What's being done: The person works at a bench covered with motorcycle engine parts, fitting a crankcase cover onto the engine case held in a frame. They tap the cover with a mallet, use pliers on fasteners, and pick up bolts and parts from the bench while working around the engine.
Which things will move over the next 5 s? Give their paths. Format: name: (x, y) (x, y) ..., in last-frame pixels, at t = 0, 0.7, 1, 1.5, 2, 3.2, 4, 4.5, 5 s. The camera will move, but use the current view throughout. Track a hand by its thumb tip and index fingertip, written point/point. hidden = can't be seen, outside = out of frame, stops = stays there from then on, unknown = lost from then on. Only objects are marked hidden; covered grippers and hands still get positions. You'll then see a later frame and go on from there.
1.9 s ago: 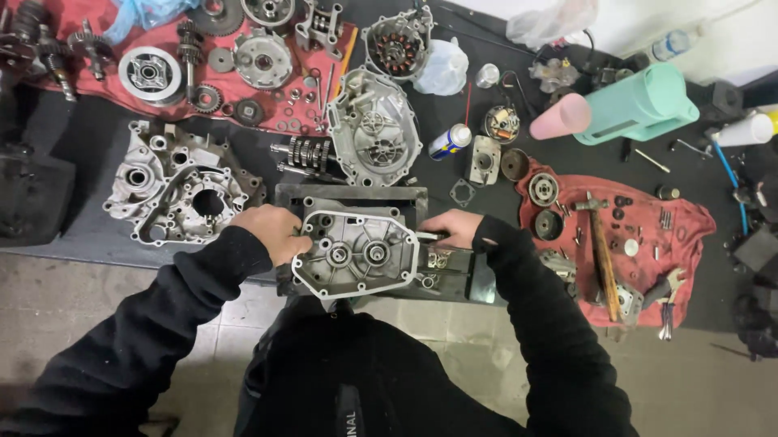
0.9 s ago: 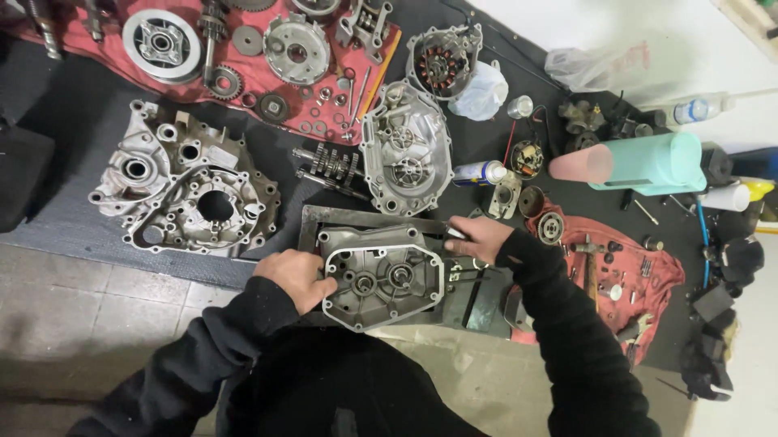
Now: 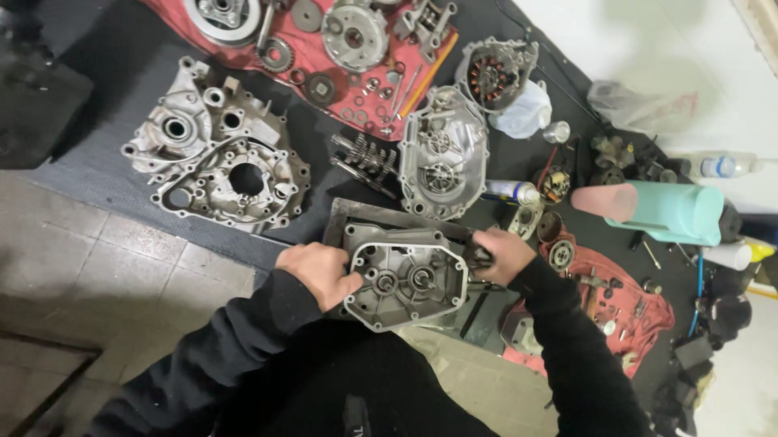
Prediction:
yellow-handled pliers: (481, 256) (478, 277) (482, 288) (470, 318) (472, 308) (469, 322) (464, 401) (482, 393) (529, 347)
large screwdriver with dark grey handle: hidden hidden hidden hidden hidden hidden (370, 228) (406, 233) (402, 238)
left hand: (360, 277)/(336, 274) (354, 279)/(332, 283) (356, 287)/(336, 288) (370, 273)/(350, 268) (366, 268)/(348, 263) (366, 244)/(350, 225) (403, 240)/(390, 237) (440, 254)/(424, 241) (429, 259)/(412, 247)
right hand: (474, 273)/(474, 246) (464, 286)/(478, 274) (472, 294)/(480, 285) (457, 325)/(471, 318) (458, 317)/(465, 304) (458, 326)/(470, 315) outside/(457, 360) outside/(477, 350) (503, 393)/(540, 304)

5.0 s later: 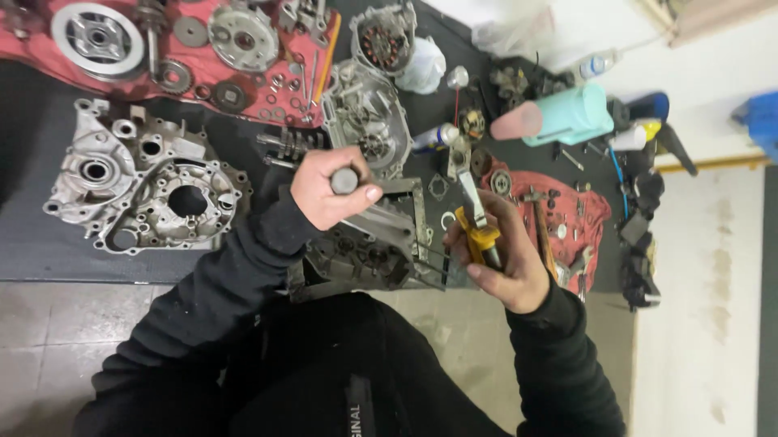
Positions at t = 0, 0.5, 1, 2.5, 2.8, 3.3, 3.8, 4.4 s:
yellow-handled pliers: (479, 227) (448, 199) (438, 192) (312, 279) (297, 276) (296, 281) (322, 250) (330, 240)
large screwdriver with dark grey handle: (345, 181) (276, 205) (285, 213) (299, 237) (295, 245) (290, 258) (286, 269) (297, 267)
left hand: (374, 190)/(357, 186) (311, 206)/(305, 206) (318, 214)/(308, 211) (341, 252)/(339, 231) (341, 253)/(341, 225) (332, 242)/(324, 226) (318, 262)/(311, 243) (327, 265)/(319, 259)
right hand: (472, 270)/(476, 192) (448, 242)/(446, 174) (446, 236)/(433, 162) (370, 267)/(290, 265) (345, 262)/(297, 285) (341, 266)/(302, 282) (382, 246)/(318, 252) (384, 244)/(324, 240)

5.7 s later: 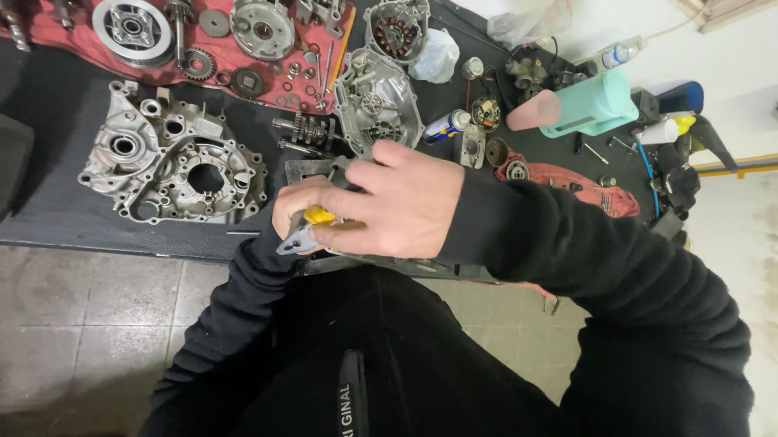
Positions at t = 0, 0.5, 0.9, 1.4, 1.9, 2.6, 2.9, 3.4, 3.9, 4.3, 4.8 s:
yellow-handled pliers: (316, 221) (302, 233) (304, 236) (475, 153) (511, 184) (545, 216) (508, 227) (566, 239) (494, 208) (487, 187) (486, 190)
large screwdriver with dark grey handle: hidden hidden hidden (228, 274) (304, 304) (155, 266) (141, 248) (150, 235) stops
short steel pin: hidden hidden (340, 170) outside hidden hidden hidden hidden hidden hidden hidden
left hand: (347, 232)/(338, 215) (343, 228)/(337, 214) (343, 226)/(335, 213) (268, 279)/(260, 265) (324, 304)/(307, 287) (156, 281)/(144, 256) (142, 256)/(146, 246) unknown
right hand: (350, 236)/(309, 237) (348, 230)/(314, 230) (347, 232)/(311, 233) (477, 191)/(479, 148) (504, 211)/(521, 170) (533, 236)/(557, 204) (499, 244)/(517, 220) (550, 254)/(571, 235) (484, 220)/(503, 200) (478, 200)/(491, 184) (417, 238)/(429, 218)

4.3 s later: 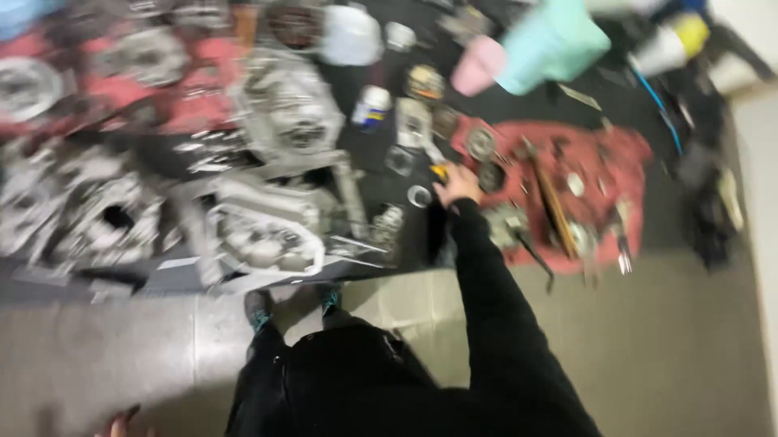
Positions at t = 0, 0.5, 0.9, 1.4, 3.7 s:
small aluminium crankcase with long studs: (265, 226) (261, 227) (269, 222) (287, 233) (287, 233)
left hand: (148, 408)/(140, 387) (188, 367)/(185, 352) (181, 396)/(179, 380) (179, 422)/(175, 406) unknown
right hand: (433, 184)/(445, 164) (328, 243)/(341, 218) (337, 233)/(348, 218) (287, 244)/(286, 220) outside

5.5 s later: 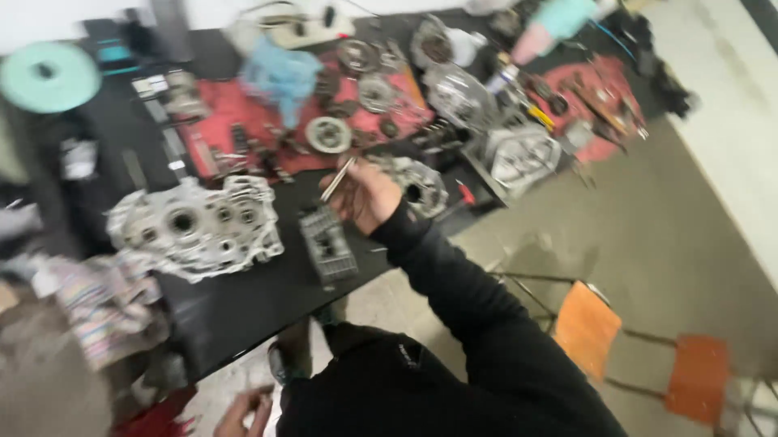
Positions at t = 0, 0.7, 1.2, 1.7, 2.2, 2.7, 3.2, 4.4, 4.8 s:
short steel pin: hidden (542, 205) (570, 141) (571, 136) (569, 136) (568, 137) (571, 138) (518, 152) (518, 151)
right hand: (351, 166)/(337, 169) (544, 208)/(531, 207) (578, 216)/(570, 219) (575, 204)/(568, 207) (571, 204)/(564, 206) (567, 204)/(559, 207) (560, 205)/(553, 208) (549, 210)/(543, 212) (550, 210)/(544, 212)

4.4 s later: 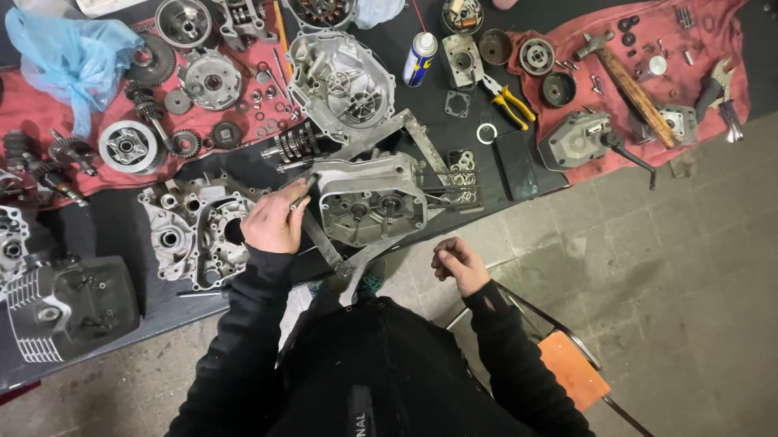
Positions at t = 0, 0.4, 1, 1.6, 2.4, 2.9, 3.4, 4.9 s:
short steel pin: (301, 197) (304, 194) (306, 195) (308, 191) (301, 199) (317, 210) hidden hidden
ball-peen hammer with wooden handle: (628, 89) (628, 89) (628, 89) (628, 89) (628, 89) (666, 9) (362, 176) (323, 193)
left hand: (307, 200)/(302, 190) (311, 199)/(306, 188) (312, 196)/(309, 184) (304, 210)/(306, 163) (331, 225)/(307, 199) (334, 206)/(314, 192) (318, 192)/(308, 183) (322, 192)/(307, 177)
right hand: (443, 253)/(438, 252) (443, 255)/(438, 254) (438, 254)/(433, 253) (448, 251)/(445, 251) (598, 70)/(605, 43) (647, 29)/(670, 9) (369, 186)/(314, 227) (324, 217)/(282, 253)

